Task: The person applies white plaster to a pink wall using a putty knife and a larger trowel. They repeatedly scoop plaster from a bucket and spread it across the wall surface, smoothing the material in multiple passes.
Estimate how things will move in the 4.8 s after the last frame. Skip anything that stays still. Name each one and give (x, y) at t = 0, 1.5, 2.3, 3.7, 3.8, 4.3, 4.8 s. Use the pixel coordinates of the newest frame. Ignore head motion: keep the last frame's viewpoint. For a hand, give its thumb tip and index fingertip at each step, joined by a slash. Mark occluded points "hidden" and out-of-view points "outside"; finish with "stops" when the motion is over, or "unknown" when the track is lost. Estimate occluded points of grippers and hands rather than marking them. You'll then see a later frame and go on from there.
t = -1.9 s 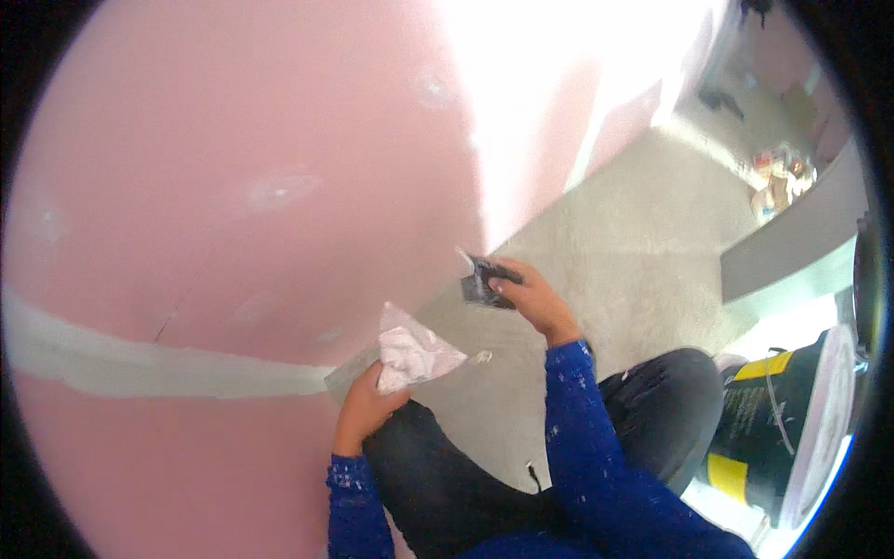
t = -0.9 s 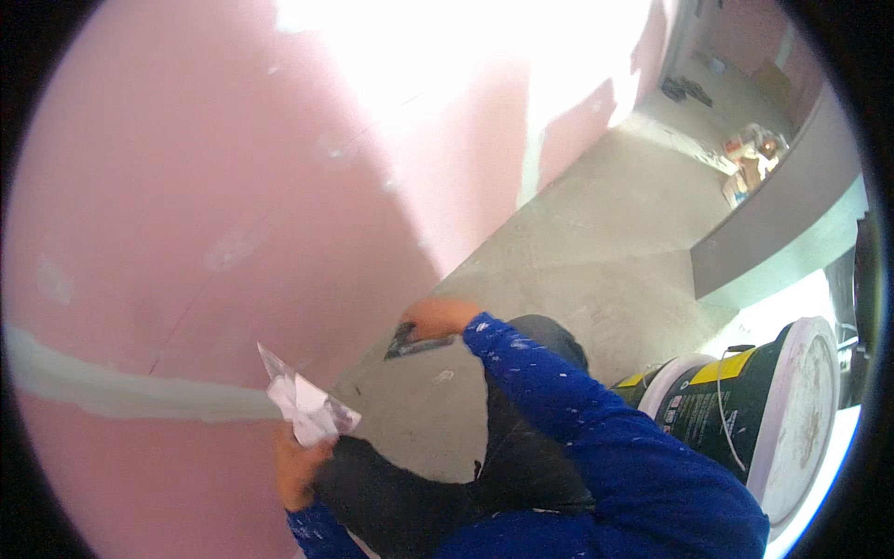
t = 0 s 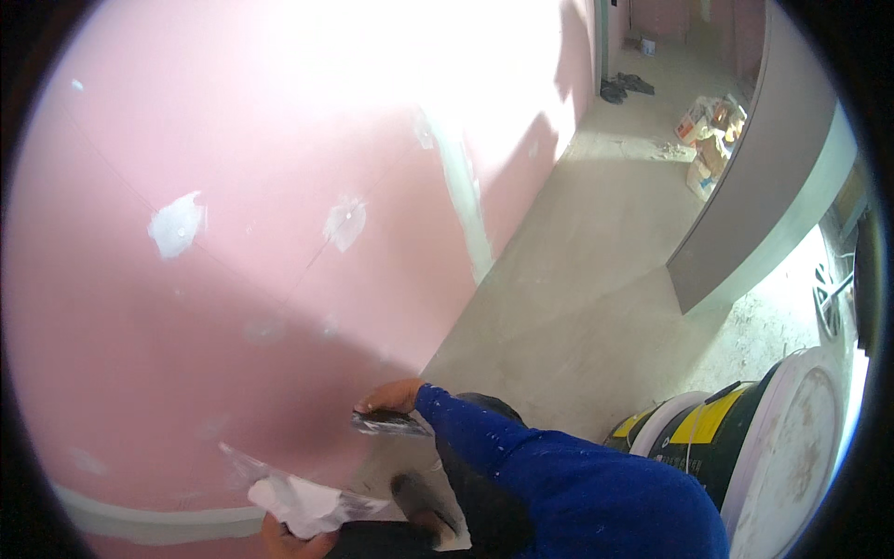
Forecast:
putty knife loaded with plaster: (307, 503) (378, 346) (403, 437) hidden hidden hidden hidden
dark rectangular scraper blade: (390, 422) (505, 315) (493, 438) hidden hidden hidden hidden
left hand: (335, 509)/(308, 483) (376, 394)/(364, 368) (406, 466)/(403, 458) unknown
right hand: (357, 411)/(360, 423) (502, 296)/(481, 300) (493, 410)/(479, 419) unknown

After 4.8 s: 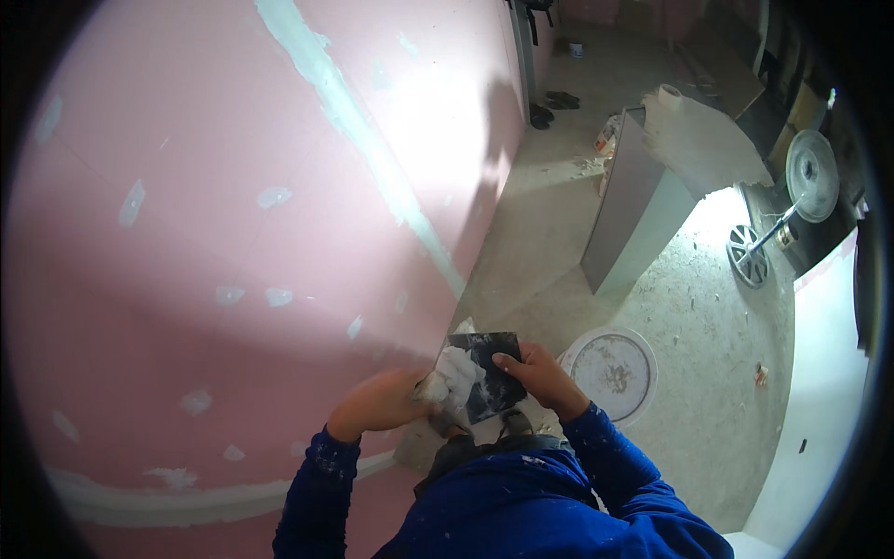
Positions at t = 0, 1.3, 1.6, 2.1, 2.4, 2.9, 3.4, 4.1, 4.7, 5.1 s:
putty knife loaded with plaster: (451, 377) (439, 405) (460, 385) (413, 329) (414, 290) (423, 240) (437, 166) (437, 154) (395, 177) (402, 183)
dark rectangular scraper blade: (490, 373) (474, 385) (479, 368) (497, 326) (504, 288) (510, 264) (469, 111) (447, 85) (440, 85) (412, 87)
left hand: (437, 408)/(430, 385) (428, 427)/(434, 405) (452, 383)/(456, 365) (446, 326)/(450, 318) (415, 314)/(419, 310) (404, 268)/(413, 267) (442, 188)/(446, 193) (440, 177)/(439, 177) (413, 187)/(411, 197) (421, 184)/(424, 191)
right hand: (495, 358)/(486, 361) (500, 399)/(480, 386) (490, 378)/(474, 368) (500, 344)/(494, 333) (509, 306)/(506, 293) (519, 264)/(521, 254) (486, 124)/(459, 128) (474, 90)/(460, 103) (443, 86)/(436, 78) (419, 99)/(409, 77)

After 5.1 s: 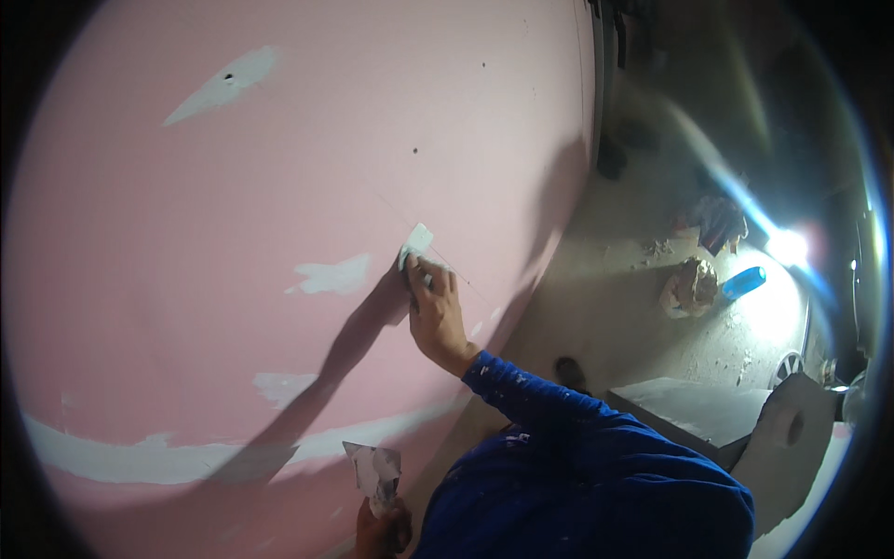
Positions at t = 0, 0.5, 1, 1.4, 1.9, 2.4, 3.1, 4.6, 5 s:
putty knife loaded with plaster: (376, 472) (373, 466) (379, 468) (376, 466) (380, 458) (382, 451) (389, 464) (401, 468) (410, 473)
dark rectangular scraper blade: (415, 273) (414, 281) (460, 232) (437, 168) (438, 153) (469, 162) (354, 169) (553, 113) (483, 95)
left hand: (393, 492)/(401, 482) (386, 483)/(399, 502) (391, 500)/(398, 491) (394, 489)/(402, 494) (392, 481)/(393, 493) (398, 483)/(399, 488) (412, 474)/(416, 468) (406, 431)/(411, 427) (435, 406)/(436, 407)
right hand: (426, 296)/(411, 255) (426, 295)/(409, 258) (464, 224)/(461, 214) (449, 195)/(426, 153) (445, 176)/(434, 141) (467, 151)/(468, 142) (395, 190)/(344, 162) (543, 97)/(542, 97) (496, 116)/(486, 81)

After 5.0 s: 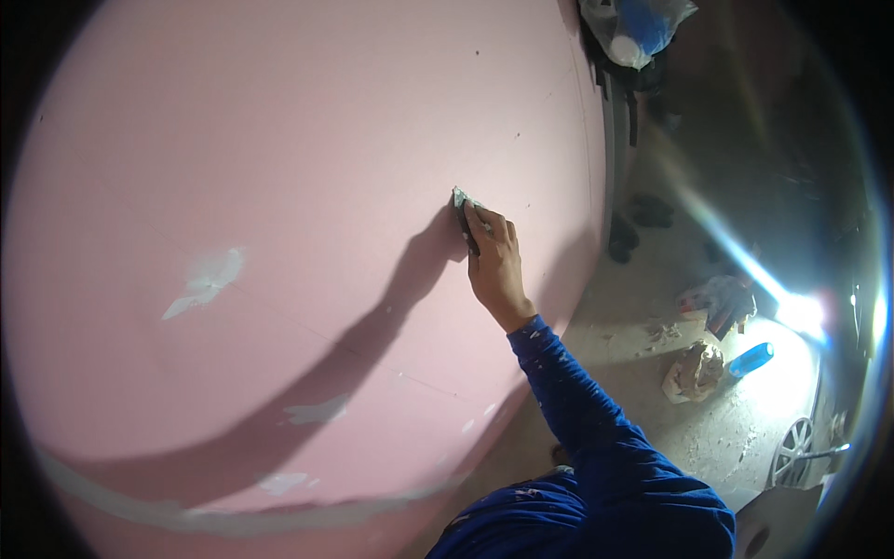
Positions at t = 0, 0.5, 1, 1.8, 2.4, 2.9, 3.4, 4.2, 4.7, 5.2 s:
putty knife loaded with plaster: (378, 553) outside outside hidden hidden (346, 536) (360, 509) (471, 433) (490, 423) (495, 422)
dark rectangular scraper blade: (468, 221) (483, 200) (498, 203) (520, 156) (525, 152) (571, 183) (528, 213) (530, 220) (576, 196) (554, 103)
left hand: (404, 505)/(409, 502) (413, 502)/(416, 501) (416, 504)/(419, 505) (428, 486)/(428, 487) (414, 484)/(417, 487) (391, 487)/(397, 489) (397, 475)/(401, 480) (493, 439)/(485, 453) (514, 424)/(506, 441) (520, 412)/(513, 430)
right hand: (480, 242)/(471, 205) (491, 221)/(484, 191) (499, 195)/(502, 190) (527, 179)/(524, 151) (526, 153)/(525, 143) (563, 172)/(570, 176) (531, 232)/(531, 206) (537, 222)/(531, 207) (572, 187)/(568, 185) (562, 122)/(555, 96)

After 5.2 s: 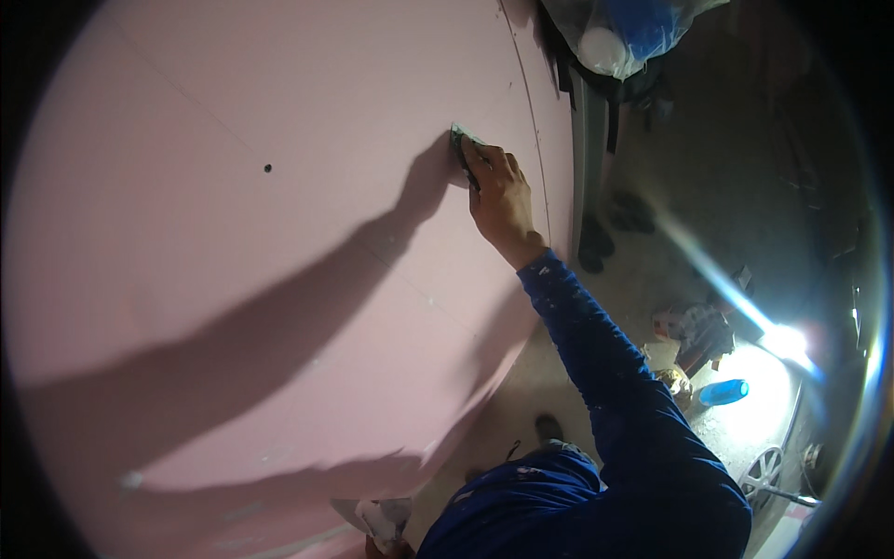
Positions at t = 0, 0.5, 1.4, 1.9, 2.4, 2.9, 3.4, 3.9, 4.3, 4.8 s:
putty knife loaded with plaster: (380, 520) (372, 506) (384, 504) (361, 498) (361, 495) (362, 492) (363, 505) (380, 490) (402, 469) (397, 476)
dark rectangular scraper blade: (468, 157) (484, 140) (396, 162) (383, 173) (364, 192) (337, 151) (261, 181) (374, 122) hidden hidden
left hand: (398, 520)/(402, 521) (392, 515)/(395, 514) (392, 530)/(387, 515) (382, 508)/(376, 491) (410, 460)/(404, 439) (382, 509)/(375, 490) (375, 526)/(374, 520) (396, 515)/(391, 510) (420, 511)/(403, 501) (418, 515)/(389, 506)
right hand: (480, 183)/(468, 147) (489, 157)/(483, 127) (419, 184)/(395, 150) (387, 196)/(344, 168) (403, 221)/(378, 189) (350, 169)/(336, 129) (286, 208)/(269, 186) (359, 110)/(386, 96) unknown

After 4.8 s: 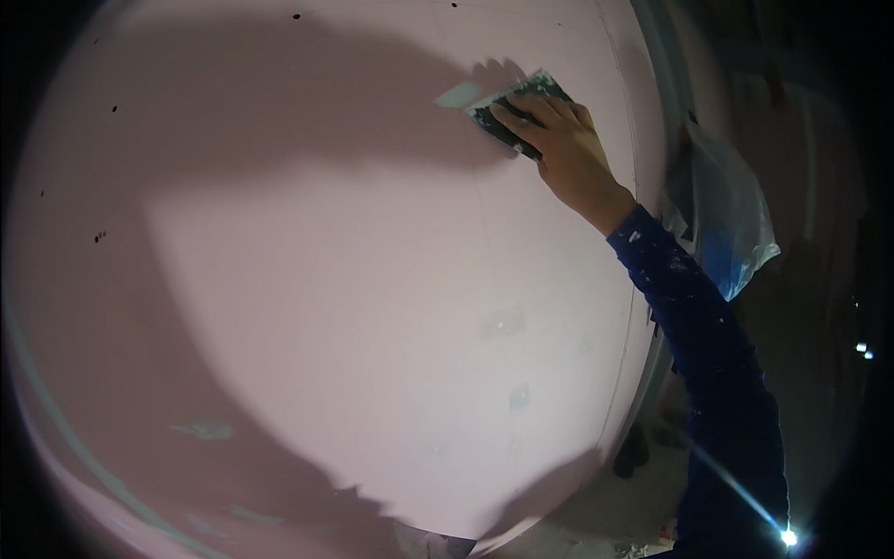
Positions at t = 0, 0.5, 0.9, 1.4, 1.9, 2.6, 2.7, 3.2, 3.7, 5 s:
putty knife loaded with plaster: (434, 544) (422, 535) (411, 528) hidden hidden hidden hidden hidden hidden (393, 522)
dark rectangular scraper blade: (522, 115) (451, 113) (528, 103) (487, 21) (518, 19) (480, 34) (488, 38) (472, 7) (505, 19) (388, 27)
left hand: outside outside/(399, 552) outside/(390, 546) outside/(413, 553) outside/(422, 558) outside/(407, 558) outside outside outside/(419, 558) outside/(404, 552)
right hand: (537, 139)/(498, 111) (478, 124)/(467, 122) (506, 81)/(519, 68) (511, 33)/(474, 7) (532, 31)/(514, 18) (503, 43)/(466, 19) (515, 56)/(477, 29) (496, 22)/(481, 11) (485, 2)/outside (366, 8)/outside

